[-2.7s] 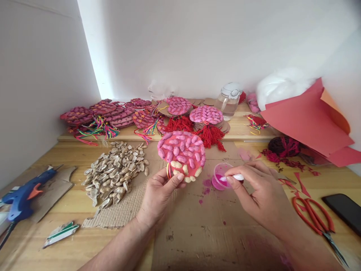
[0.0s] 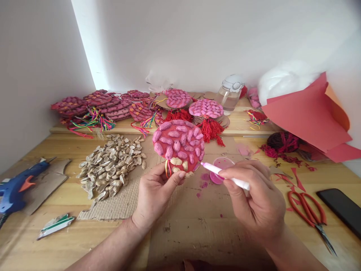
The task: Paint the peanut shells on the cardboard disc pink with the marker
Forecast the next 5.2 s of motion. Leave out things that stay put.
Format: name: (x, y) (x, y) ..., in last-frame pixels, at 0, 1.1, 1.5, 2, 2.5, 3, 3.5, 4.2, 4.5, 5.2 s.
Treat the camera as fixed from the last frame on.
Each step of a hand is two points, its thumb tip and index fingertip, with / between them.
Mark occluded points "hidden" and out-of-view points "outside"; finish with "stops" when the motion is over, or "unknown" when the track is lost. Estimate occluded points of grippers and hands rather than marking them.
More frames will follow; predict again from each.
white marker with pink tip: (225, 175) (223, 177) (225, 174) (236, 168) (227, 171) (232, 174) (228, 173) (227, 174) (225, 175) (231, 171)
right hand: (226, 181)/(221, 176) (226, 183)/(220, 178) (228, 178)/(224, 173) (237, 168)/(234, 167) (228, 170)/(224, 170) (236, 178)/(231, 172) (230, 178)/(226, 172) (229, 178)/(225, 173) (227, 178)/(222, 174) (235, 177)/(230, 172)

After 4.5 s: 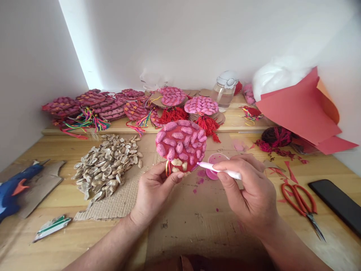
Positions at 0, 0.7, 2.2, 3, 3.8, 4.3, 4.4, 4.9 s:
white marker with pink tip: (219, 170) (225, 166) (226, 167) (229, 168) (218, 176) (225, 168) (235, 166) (221, 167)
left hand: (184, 173)/(182, 170) (177, 168)/(179, 163) (177, 168)/(177, 163) (178, 166)/(176, 164) (176, 165)/(175, 163) stops
right hand: (221, 173)/(216, 169) (229, 171)/(223, 167) (231, 173)/(225, 169) (233, 175)/(228, 168) (223, 182)/(216, 178) (229, 173)/(224, 168) (237, 169)/(233, 164) (219, 167)/(217, 166)

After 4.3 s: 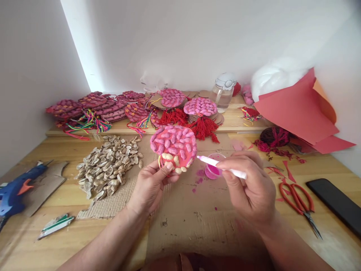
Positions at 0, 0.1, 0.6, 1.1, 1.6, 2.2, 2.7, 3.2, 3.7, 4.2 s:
white marker with pink tip: (222, 166) (231, 165) (219, 167) (227, 167) (219, 168) (214, 172) (213, 176) (220, 170) stops
right hand: (226, 172)/(220, 167) (233, 168)/(229, 163) (217, 166)/(214, 166) (230, 171)/(225, 164) (221, 173)/(217, 167) (217, 177)/(213, 172) (217, 180)/(212, 175) (225, 176)/(220, 170) stops

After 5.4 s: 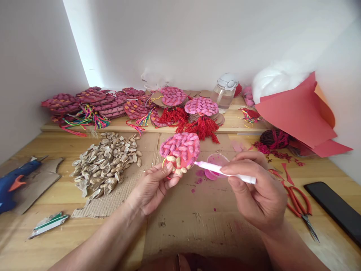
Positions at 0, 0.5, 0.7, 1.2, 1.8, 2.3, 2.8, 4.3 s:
cardboard disc with pink peanut shells: (180, 152) (180, 152) (180, 152) (180, 152) (181, 152) (180, 152) (179, 151) (172, 147)
white marker with pink tip: (225, 172) (224, 176) (227, 172) (226, 172) (226, 171) (226, 172) (221, 177) (216, 178)
right hand: (230, 177)/(224, 173) (230, 180)/(224, 176) (231, 178)/(226, 174) (230, 177)/(224, 174) (230, 176)/(225, 173) (230, 178)/(225, 174) (225, 182)/(220, 179) (220, 182)/(214, 179)

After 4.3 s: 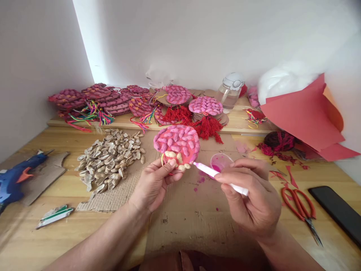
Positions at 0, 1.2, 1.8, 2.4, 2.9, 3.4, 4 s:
white marker with pink tip: (221, 178) (236, 163) (221, 179) (222, 179) (226, 177) stops
left hand: (177, 160)/(177, 160) (181, 162)/(179, 160) (184, 164)/(182, 163) (183, 164)/(181, 162) stops
right hand: (224, 181)/(218, 179) (237, 162)/(235, 161) (226, 183)/(220, 178) (225, 181)/(220, 179) (229, 180)/(224, 177) stops

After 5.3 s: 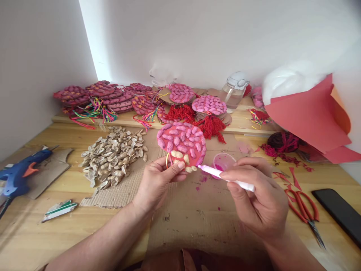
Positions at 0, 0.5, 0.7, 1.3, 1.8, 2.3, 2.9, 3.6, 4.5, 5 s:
cardboard disc with pink peanut shells: (181, 145) (181, 143) (179, 143) (180, 143) (188, 148) (191, 149) (191, 150) (193, 149) (185, 142) (181, 140)
white marker with pink tip: (226, 177) (227, 174) (248, 170) (228, 167) (233, 176) (225, 174) (226, 174) (227, 177) (250, 166) (227, 168)
left hand: (186, 162)/(185, 161) (187, 164)/(185, 162) (185, 160)/(183, 159) (185, 162)/(184, 159) (192, 170)/(191, 166) (195, 174)/(193, 170) (194, 172)/(191, 171) (195, 172)/(191, 174) (188, 167)/(185, 167) (186, 165)/(183, 164)
right hand: (229, 181)/(224, 177) (230, 179)/(225, 175) (249, 170)/(246, 165) (230, 164)/(227, 165) (238, 182)/(233, 175) (228, 180)/(223, 173) (229, 180)/(225, 174) (229, 183)/(225, 178) (248, 165)/(245, 162) (227, 166)/(224, 167)

